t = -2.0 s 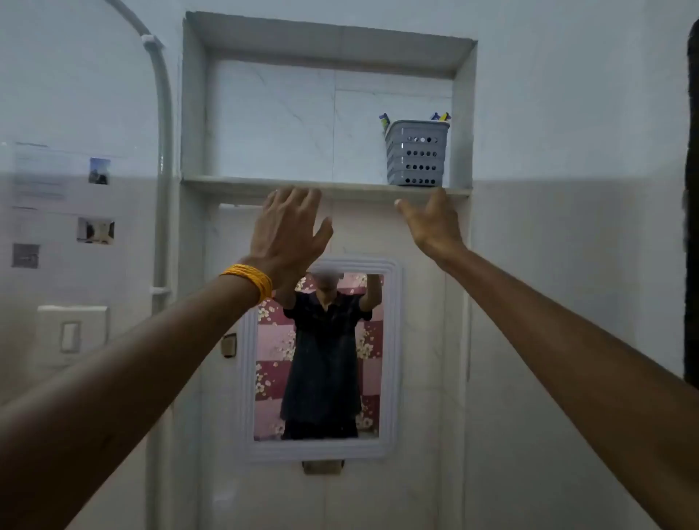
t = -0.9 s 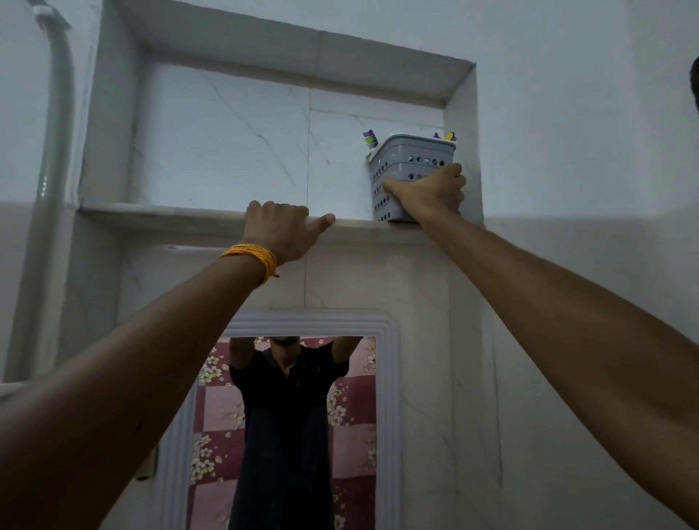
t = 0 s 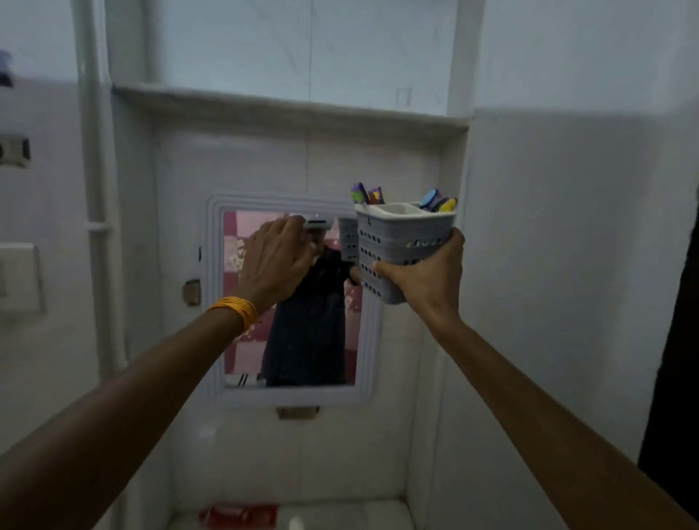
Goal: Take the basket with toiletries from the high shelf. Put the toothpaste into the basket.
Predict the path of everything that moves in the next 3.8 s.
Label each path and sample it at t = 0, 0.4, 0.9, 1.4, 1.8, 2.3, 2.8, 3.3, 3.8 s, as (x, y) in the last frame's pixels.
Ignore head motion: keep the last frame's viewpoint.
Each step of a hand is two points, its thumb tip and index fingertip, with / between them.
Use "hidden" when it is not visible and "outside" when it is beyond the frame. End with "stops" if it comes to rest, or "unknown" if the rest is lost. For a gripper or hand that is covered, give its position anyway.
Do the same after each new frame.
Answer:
gray perforated toiletry basket: (402, 250) (381, 440) outside outside outside stops
purple and red toothpaste tube with white cap: hidden outside outside outside outside (232, 503) (345, 501) (358, 514) outside
left hand: (312, 243)/(303, 229) (258, 416)/(252, 391) outside/(214, 525) outside outside (223, 509)/(230, 485) (331, 493)/(349, 482) (344, 502)/(362, 492) (351, 522)/(363, 521)
right hand: (372, 262)/(439, 228) (352, 462)/(407, 423) outside outside outside outside outside outside outside

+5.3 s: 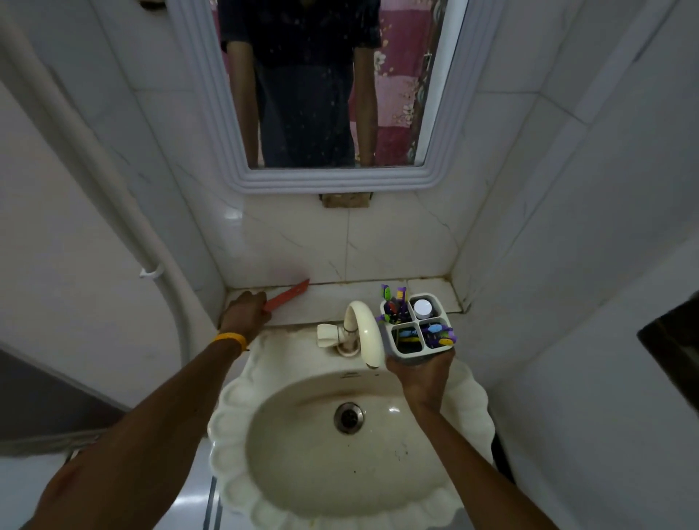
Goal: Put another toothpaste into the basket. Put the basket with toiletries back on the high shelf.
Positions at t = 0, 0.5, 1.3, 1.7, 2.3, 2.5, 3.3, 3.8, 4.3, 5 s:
gray perforated toiletry basket: (418, 329) (416, 328) (417, 329) (420, 329) (416, 328) (415, 322) (632, 50) hidden hidden hidden
red Closeup toothpaste tube: (284, 296) (341, 262) (419, 324) (415, 342) (407, 339) (411, 326) outside hidden hidden hidden
left hand: (267, 315)/(261, 305) (325, 259)/(330, 247) (412, 304)/(422, 297) (410, 327)/(413, 326) (413, 299)/(403, 291) (386, 280)/(374, 272) outside unknown
right hand: (384, 363)/(426, 332) (390, 359)/(416, 336) (381, 355)/(428, 329) (379, 360)/(426, 332) (381, 359)/(432, 329) (384, 353)/(435, 325) (598, 32)/outside unknown

